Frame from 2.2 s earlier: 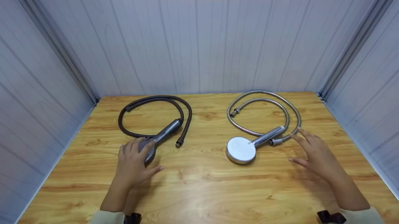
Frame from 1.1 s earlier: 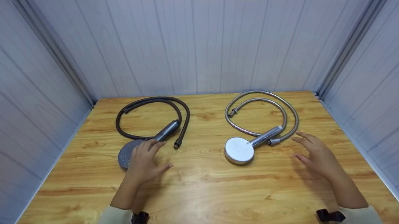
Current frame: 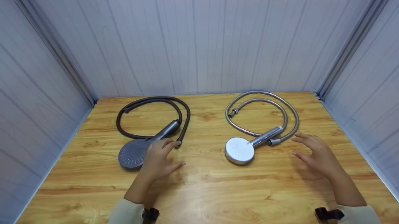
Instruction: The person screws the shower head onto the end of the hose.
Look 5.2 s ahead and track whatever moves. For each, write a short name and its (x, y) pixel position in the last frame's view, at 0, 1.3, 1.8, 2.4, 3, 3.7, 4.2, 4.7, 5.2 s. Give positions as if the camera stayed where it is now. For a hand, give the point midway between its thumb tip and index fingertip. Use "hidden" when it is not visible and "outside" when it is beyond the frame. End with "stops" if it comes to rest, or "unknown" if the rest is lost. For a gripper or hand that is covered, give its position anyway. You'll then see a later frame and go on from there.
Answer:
left hand: (180, 152) (206, 150) (213, 149) (224, 154) (234, 154) (242, 152) (245, 148) (250, 145) (256, 145)
right hand: (290, 145) (288, 145) (289, 145) (288, 146) (287, 145) (287, 143) (285, 142) (283, 141) (282, 141)

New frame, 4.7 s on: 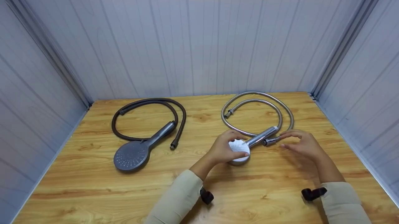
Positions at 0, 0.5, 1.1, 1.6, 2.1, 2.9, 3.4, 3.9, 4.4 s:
left hand: (246, 146) (252, 145) (254, 144) (257, 140) (259, 138) (256, 141) (250, 142) (245, 141) (244, 142)
right hand: (278, 141) (277, 140) (275, 141) (274, 140) (273, 140) (271, 141) stops

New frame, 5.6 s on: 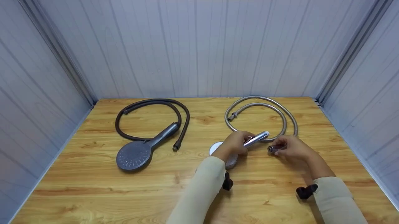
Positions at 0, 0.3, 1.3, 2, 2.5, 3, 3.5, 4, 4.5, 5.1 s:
chrome shower head with white face: (245, 144) (244, 144) (243, 145) (242, 146) (242, 146) (242, 148) (242, 150) stops
left hand: (247, 143) (248, 141) (251, 141) (251, 142) (250, 143) (250, 146) (249, 149) (247, 150) stops

